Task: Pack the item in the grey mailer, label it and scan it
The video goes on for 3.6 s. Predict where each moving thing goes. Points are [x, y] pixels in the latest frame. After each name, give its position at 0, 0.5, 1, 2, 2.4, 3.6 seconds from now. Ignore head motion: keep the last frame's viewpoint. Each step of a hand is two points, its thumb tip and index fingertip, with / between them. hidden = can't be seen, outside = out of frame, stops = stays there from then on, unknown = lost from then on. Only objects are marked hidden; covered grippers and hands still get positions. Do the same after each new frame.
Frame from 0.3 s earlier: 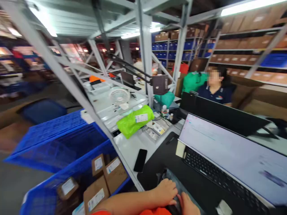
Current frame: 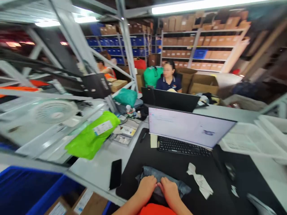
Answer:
right hand: [160, 183]/[162, 184] [164, 187]/[169, 187] [165, 184]/[170, 184] [159, 198]/[161, 180] [160, 194]/[162, 177] [172, 193]/[173, 180]

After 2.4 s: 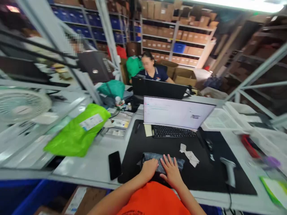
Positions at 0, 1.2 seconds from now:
left hand: [157, 164]/[157, 164] [156, 170]/[155, 169]
right hand: [160, 173]/[160, 159] [169, 169]/[168, 160]

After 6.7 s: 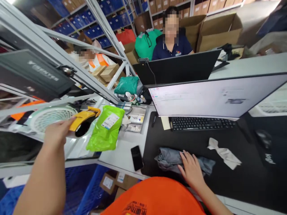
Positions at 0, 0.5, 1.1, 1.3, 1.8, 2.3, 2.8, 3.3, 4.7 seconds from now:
grey plastic mailer: [183, 162] [182, 162] [182, 162] [181, 162] [186, 159] [182, 161] [179, 156] [178, 158] [173, 166]
yellow tape dispenser: [84, 121] [123, 184] [248, 193] [255, 208] outside [227, 202] [190, 170] [192, 165] outside
left hand: [78, 117]/[74, 123] [108, 205]/[110, 202] [180, 209]/[183, 202] [177, 182]/[178, 173] [178, 161]/[178, 162] [178, 164]/[177, 165] [178, 153]/[178, 147] [182, 177]/[179, 164] [179, 177]/[187, 182]
right hand: [180, 164]/[179, 153] [190, 200]/[183, 200] [258, 214]/[229, 189] outside/[245, 210] outside outside/[247, 213] [192, 174]/[196, 162] [194, 168]/[196, 157] outside

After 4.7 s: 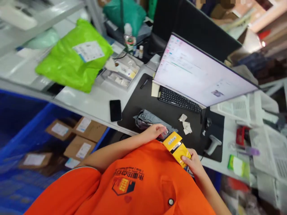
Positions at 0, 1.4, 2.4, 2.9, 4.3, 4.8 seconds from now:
grey plastic mailer: [155, 123] [156, 125] [157, 128] [157, 127] [155, 127] [147, 127]
yellow tape dispenser: [178, 150] [155, 134] [147, 155] [146, 147] hidden [132, 91]
left hand: [167, 126]/[166, 133] [142, 133]/[156, 120] [153, 126]/[159, 120] [152, 126]/[159, 122] [158, 137]/[164, 122] [130, 126]/[134, 125]
right hand: [180, 158]/[179, 159] [153, 137]/[149, 139] [144, 158]/[138, 161] [143, 148]/[138, 155] unknown

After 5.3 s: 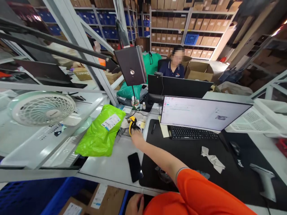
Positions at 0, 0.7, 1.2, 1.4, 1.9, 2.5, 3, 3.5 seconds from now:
grey plastic mailer: [173, 177] [184, 175] [182, 173] [186, 174] stops
left hand: [143, 194]/[146, 194] [172, 179]/[175, 166] [190, 180]/[188, 164] [191, 178]/[189, 165] [191, 175]/[188, 166] stops
right hand: [133, 138]/[132, 131] [223, 176]/[224, 171] [235, 150]/[238, 146] [231, 146]/[233, 142] [231, 146]/[231, 142] [232, 146]/[231, 142] [230, 146]/[230, 140] [229, 147]/[229, 142]

